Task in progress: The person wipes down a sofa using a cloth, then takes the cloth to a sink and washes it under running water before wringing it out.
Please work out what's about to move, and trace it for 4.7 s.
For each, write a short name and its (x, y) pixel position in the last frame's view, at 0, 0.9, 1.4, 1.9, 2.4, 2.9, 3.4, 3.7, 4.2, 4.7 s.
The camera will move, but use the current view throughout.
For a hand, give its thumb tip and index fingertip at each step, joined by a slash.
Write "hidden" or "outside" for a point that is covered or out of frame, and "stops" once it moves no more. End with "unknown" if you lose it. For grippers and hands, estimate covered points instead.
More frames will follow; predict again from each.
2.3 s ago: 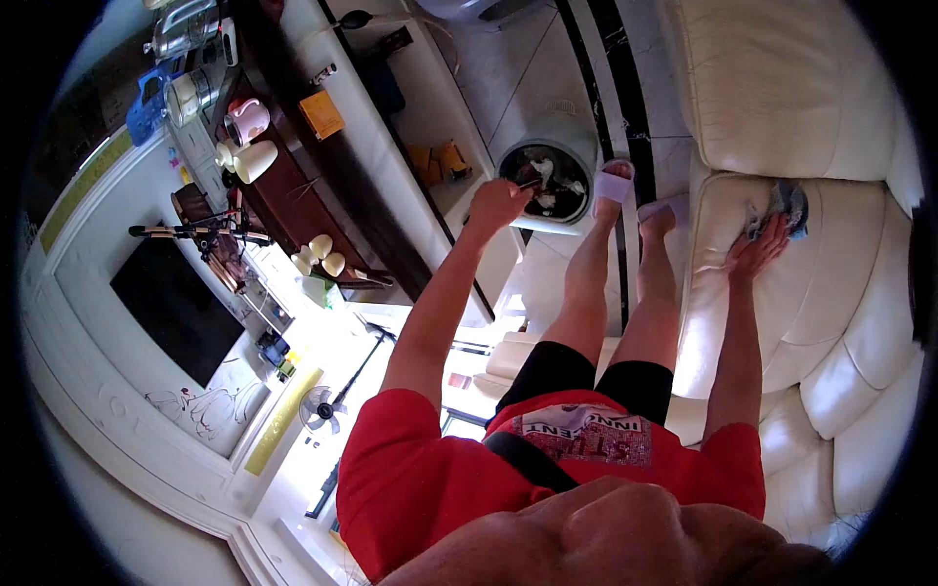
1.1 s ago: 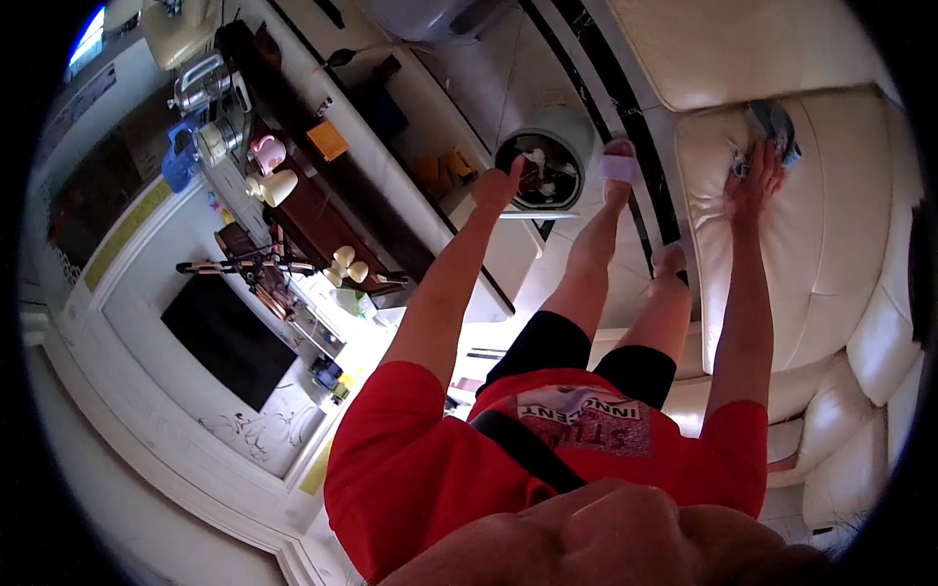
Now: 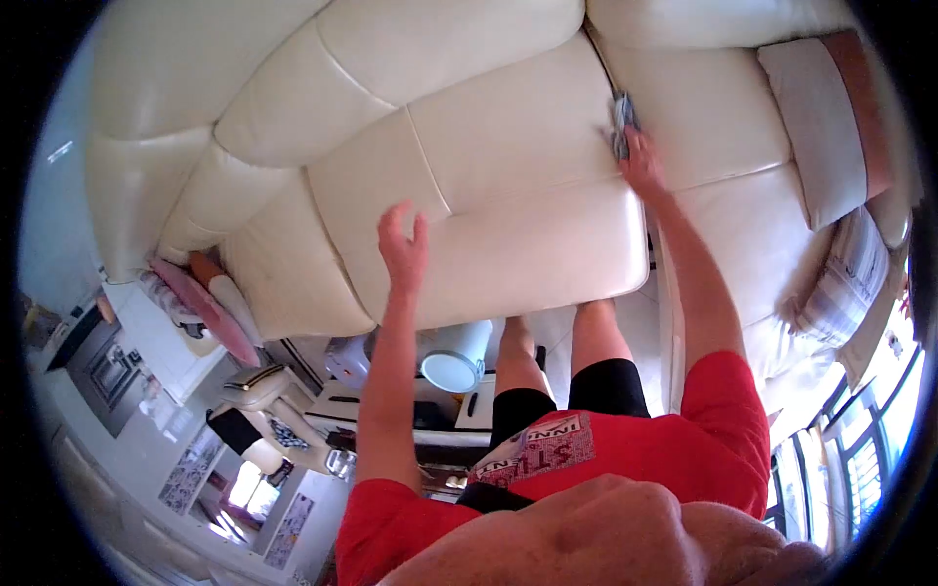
blue-grey cleaning cloth: (623, 123) (577, 44) (623, 131) (646, 255) (637, 169) (527, 73) outside outside (576, 26) outside
left hand: (421, 217)/(408, 204) (409, 15)/(363, 33) (418, 6)/(383, 22) (410, 4)/(369, 26) outside/(398, 12) (434, 9)/(354, 26) (430, 10)/(335, 34) (422, 11)/(349, 37) (434, 5)/(336, 35) (436, 21)/(339, 41)
right hand: (625, 156)/(627, 127) (576, 56)/(586, 41) (616, 158)/(630, 137) (612, 284)/(626, 254) (595, 197)/(620, 169) (494, 97)/(500, 74) outside outside (576, 27)/(584, 20) outside

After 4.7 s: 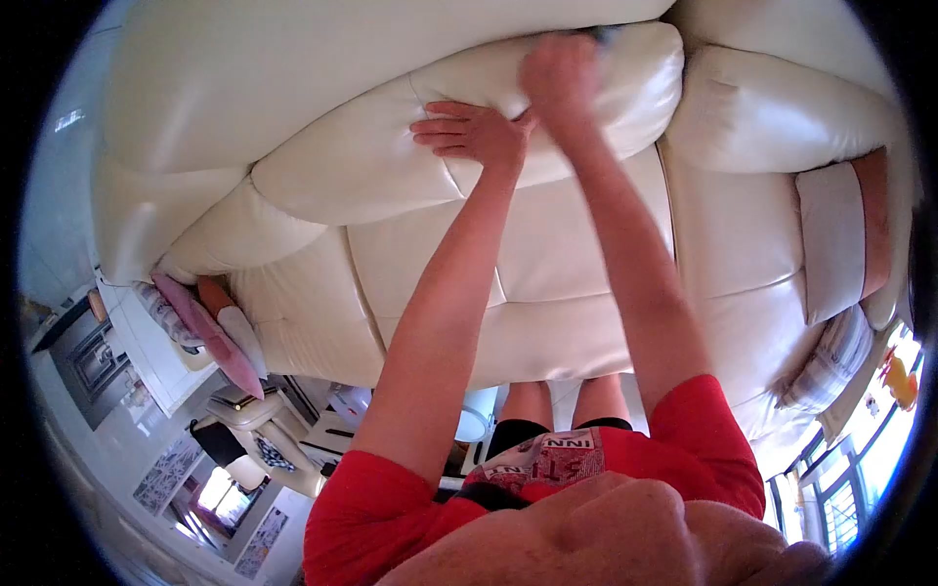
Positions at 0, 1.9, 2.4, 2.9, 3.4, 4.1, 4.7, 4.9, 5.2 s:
blue-grey cleaning cloth: (589, 40) hidden hidden outside hidden hidden hidden hidden hidden
left hand: (528, 110)/(425, 111) outside outside/(270, 11) outside outside outside/(270, 6) outside/(274, 4) outside/(275, 17) outside/(261, 31)

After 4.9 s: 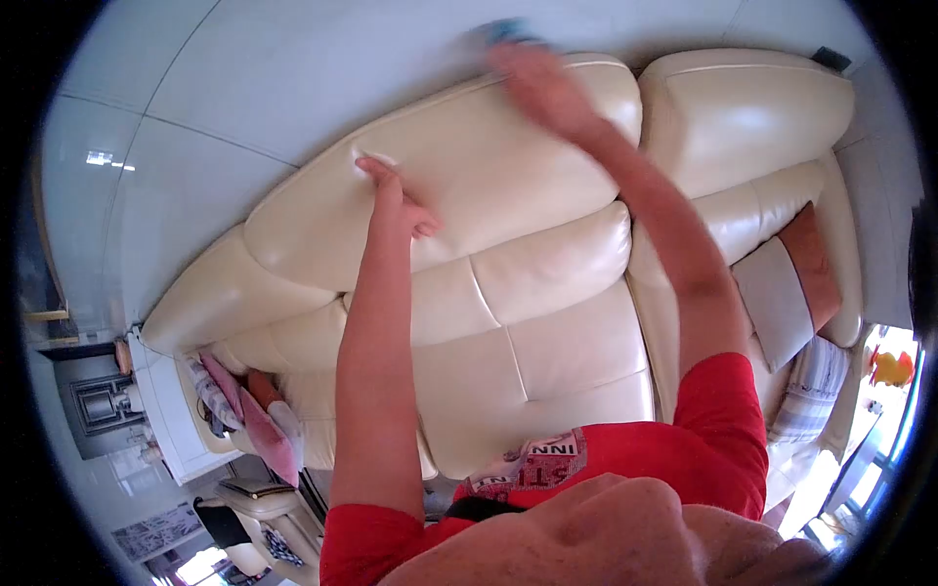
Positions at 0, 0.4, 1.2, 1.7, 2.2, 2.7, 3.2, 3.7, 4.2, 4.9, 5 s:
blue-grey cleaning cloth: (506, 35) (533, 55) (643, 147) (686, 228) (624, 255) (642, 324) (569, 327) (614, 287) (634, 228) (669, 68) (708, 41)
left hand: (360, 161)/(400, 205) (355, 162)/(397, 215) (357, 157)/(403, 221) (357, 162)/(404, 225) (360, 166)/(397, 229) (390, 166)/(386, 207) (512, 67)/(456, 77) (487, 83)/(476, 64) unknown
right hand: (510, 94)/(493, 63) (510, 80)/(512, 71) (634, 180)/(634, 161) (668, 249)/(671, 227) (626, 272)/(624, 257) (643, 344)/(642, 341) (580, 351)/(571, 336) (606, 307)/(609, 287) unknown

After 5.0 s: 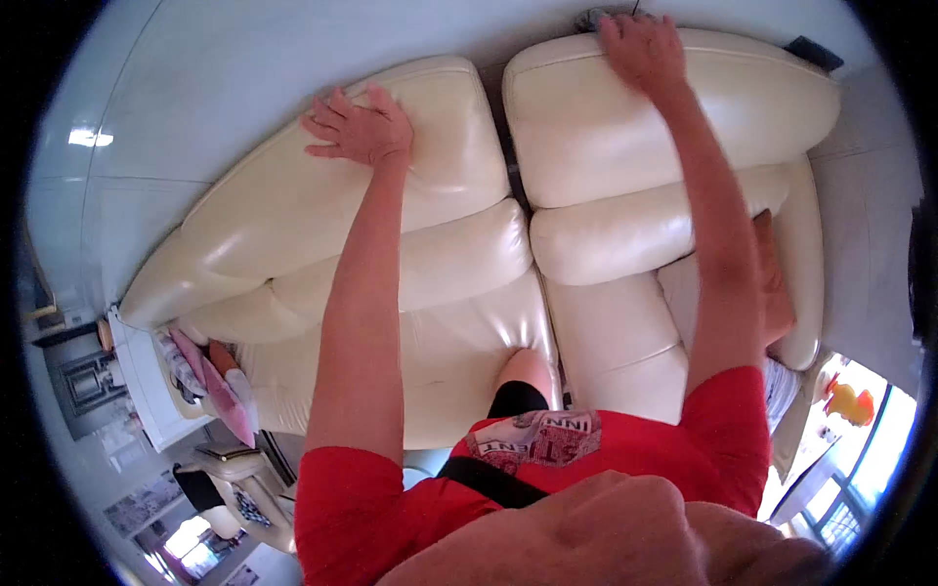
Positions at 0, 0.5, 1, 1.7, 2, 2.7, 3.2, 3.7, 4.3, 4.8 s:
blue-grey cleaning cloth: (601, 21) (507, 129) (519, 52) (671, 27) (631, 14) (764, 40) (687, 33) (688, 79) (755, 49) (676, 21)
left hand: (375, 85)/(335, 90) (378, 85)/(339, 91) (377, 84)/(339, 87) (535, 70)/(493, 35) (587, 33)/(541, 15) (592, 32)/(551, 10) (592, 36)/(552, 11) (587, 36)/(551, 12) (575, 40)/(539, 20) (423, 79)/(384, 63)
right hand: (596, 38)/(605, 29) (526, 187)/(509, 159) (535, 83)/(526, 51) (676, 34)/(683, 26) (597, 53)/(592, 47) (733, 35)/(735, 35) (683, 60)/(674, 37) (662, 101)/(667, 75) (732, 54)/(739, 32) (631, 39)/(637, 37)

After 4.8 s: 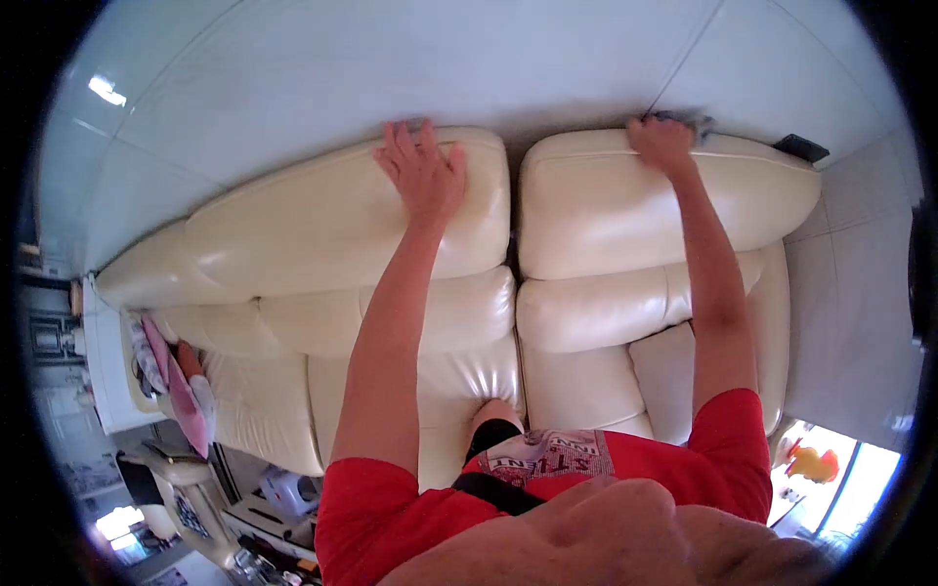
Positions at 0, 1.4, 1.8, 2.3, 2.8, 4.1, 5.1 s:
blue-grey cleaning cloth: (680, 125) (795, 171) (799, 165) (832, 207) (746, 167) (756, 151) (789, 167)
left hand: (457, 147)/(426, 123) (699, 182)/(698, 142) (699, 180)/(696, 140) (694, 177)/(693, 137) stops
right hand: (638, 137)/(644, 135) (779, 167)/(786, 150) (791, 168)/(795, 152) (845, 214)/(845, 196) (766, 150)/(760, 138) (754, 148)/(750, 141) (787, 169)/(790, 156)

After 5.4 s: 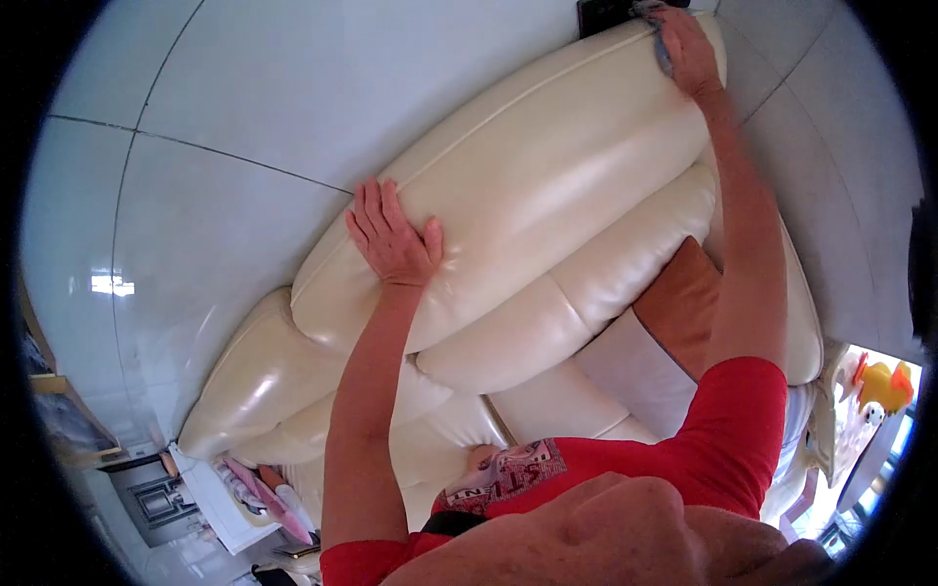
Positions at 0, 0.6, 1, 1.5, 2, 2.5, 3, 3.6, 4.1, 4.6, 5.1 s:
blue-grey cleaning cloth: (660, 32) (672, 12) (540, 82) (663, 58) (725, 81) (683, 171) (538, 281) (701, 126) (447, 265) (720, 128) (464, 296)
right hand: (664, 28)/(658, 13) (670, 15)/(670, 8) (513, 87)/(522, 83) (654, 54)/(648, 24) (717, 69)/(727, 59) (687, 159)/(684, 162) (555, 256)/(551, 261) (688, 108)/(694, 117) (455, 284)/(457, 283) (720, 108)/(727, 113) (455, 295)/(468, 294)

